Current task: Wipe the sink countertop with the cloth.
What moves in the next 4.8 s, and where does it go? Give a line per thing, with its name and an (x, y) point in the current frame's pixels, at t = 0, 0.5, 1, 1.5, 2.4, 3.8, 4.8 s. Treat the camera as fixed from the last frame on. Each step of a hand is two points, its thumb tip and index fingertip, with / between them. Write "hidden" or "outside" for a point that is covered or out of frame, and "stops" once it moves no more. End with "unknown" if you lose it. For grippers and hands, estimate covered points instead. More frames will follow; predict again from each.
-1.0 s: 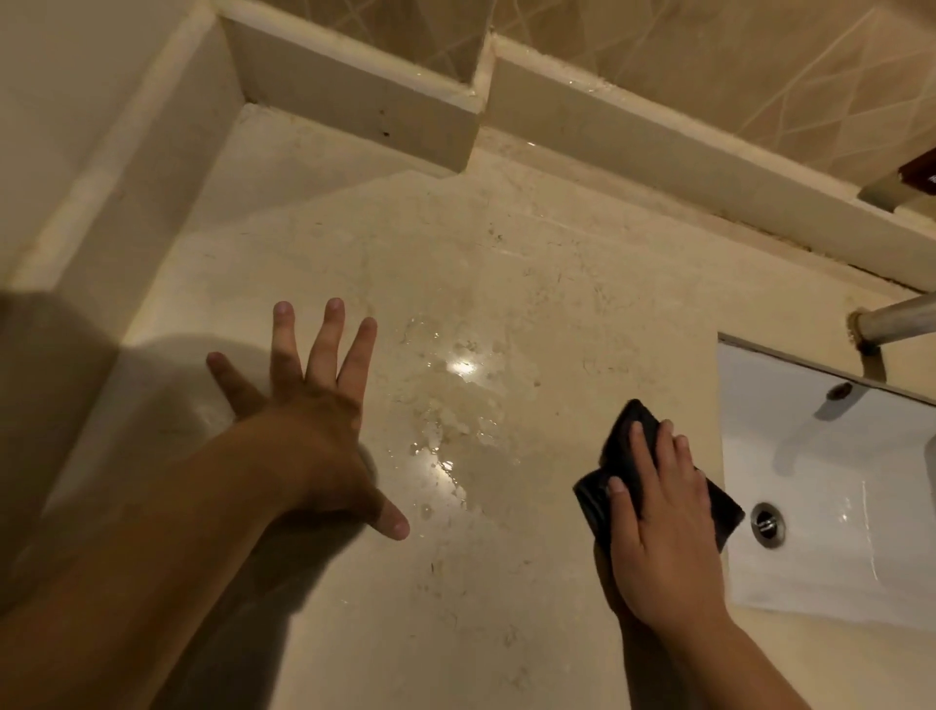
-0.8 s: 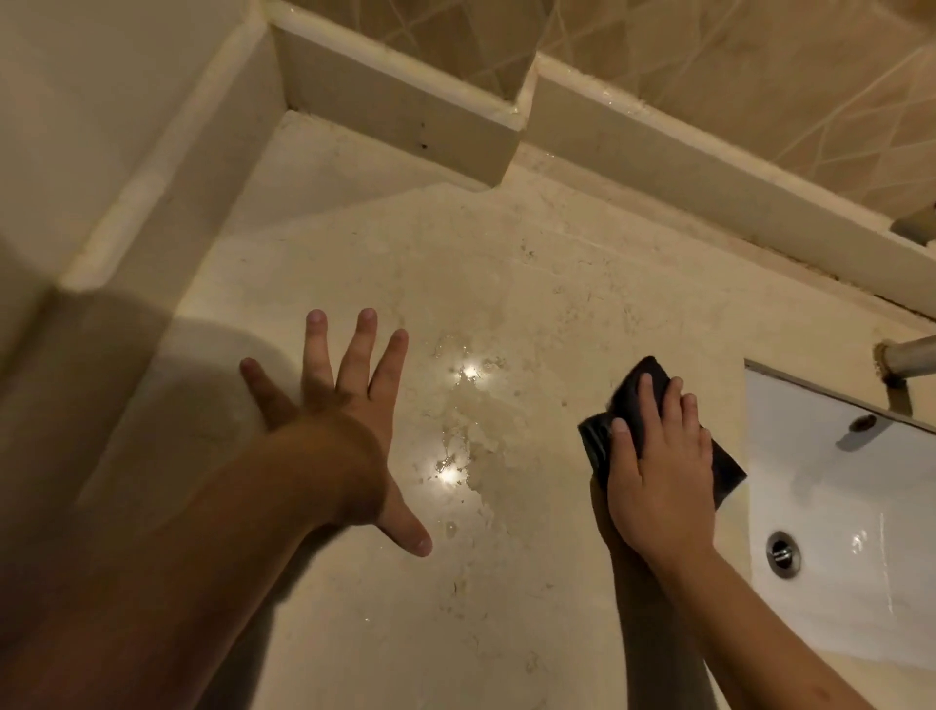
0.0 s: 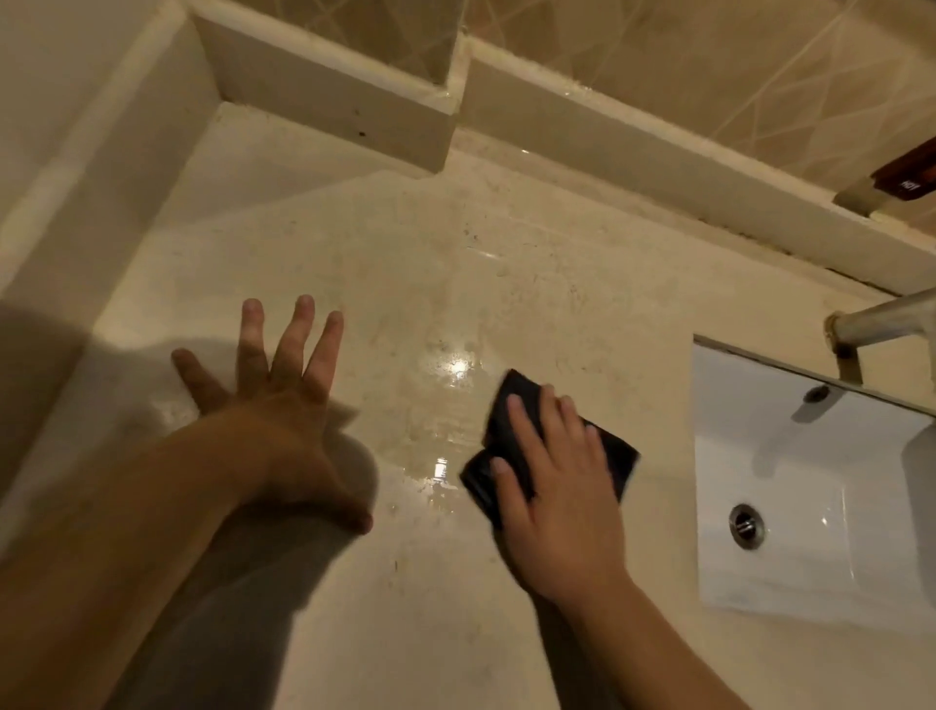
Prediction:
black cloth: (547, 449) (602, 388) (432, 402) (598, 492) (608, 439) (508, 457) (644, 461)
right hand: (502, 458)/(518, 397) (562, 366)/(599, 328) (380, 418)/(394, 353) (603, 458)/(581, 433) (583, 449)/(612, 396) (527, 418)/(521, 381) (640, 434)/(649, 411)

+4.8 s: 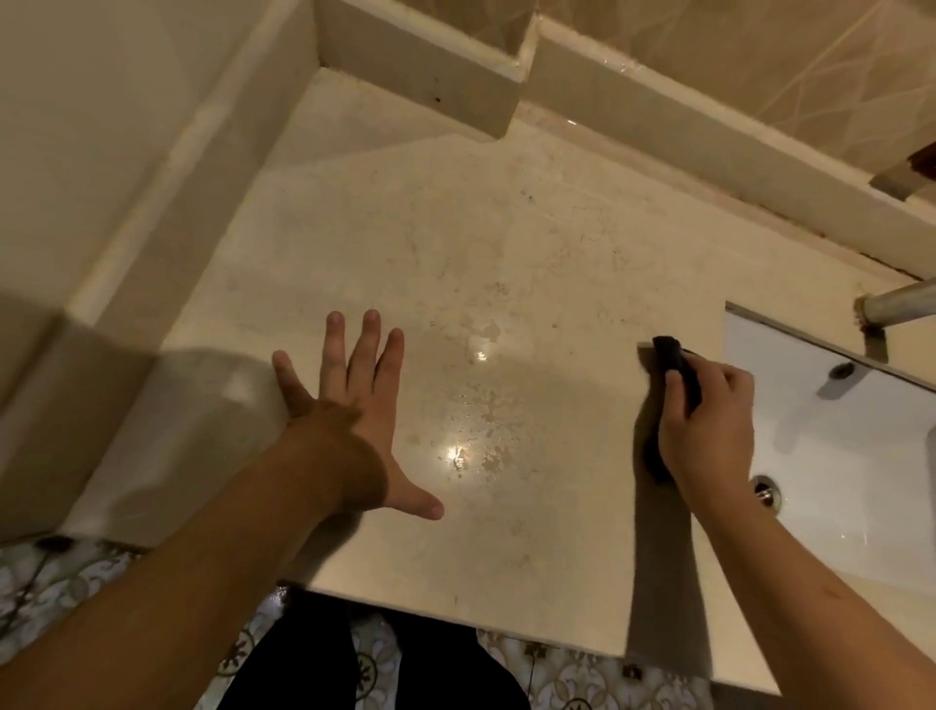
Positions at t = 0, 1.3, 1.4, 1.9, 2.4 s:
black cloth: (674, 403) (686, 435) (689, 436) (560, 539) (682, 510)
left hand: (453, 514)/(388, 325) (527, 589)/(431, 421) (592, 616)/(469, 448) (583, 608)/(461, 443) (596, 641)/(476, 460)
right hand: (672, 377)/(681, 359) (671, 436)/(668, 409) (672, 438)/(668, 408) (543, 570)/(527, 532) (657, 521)/(658, 484)

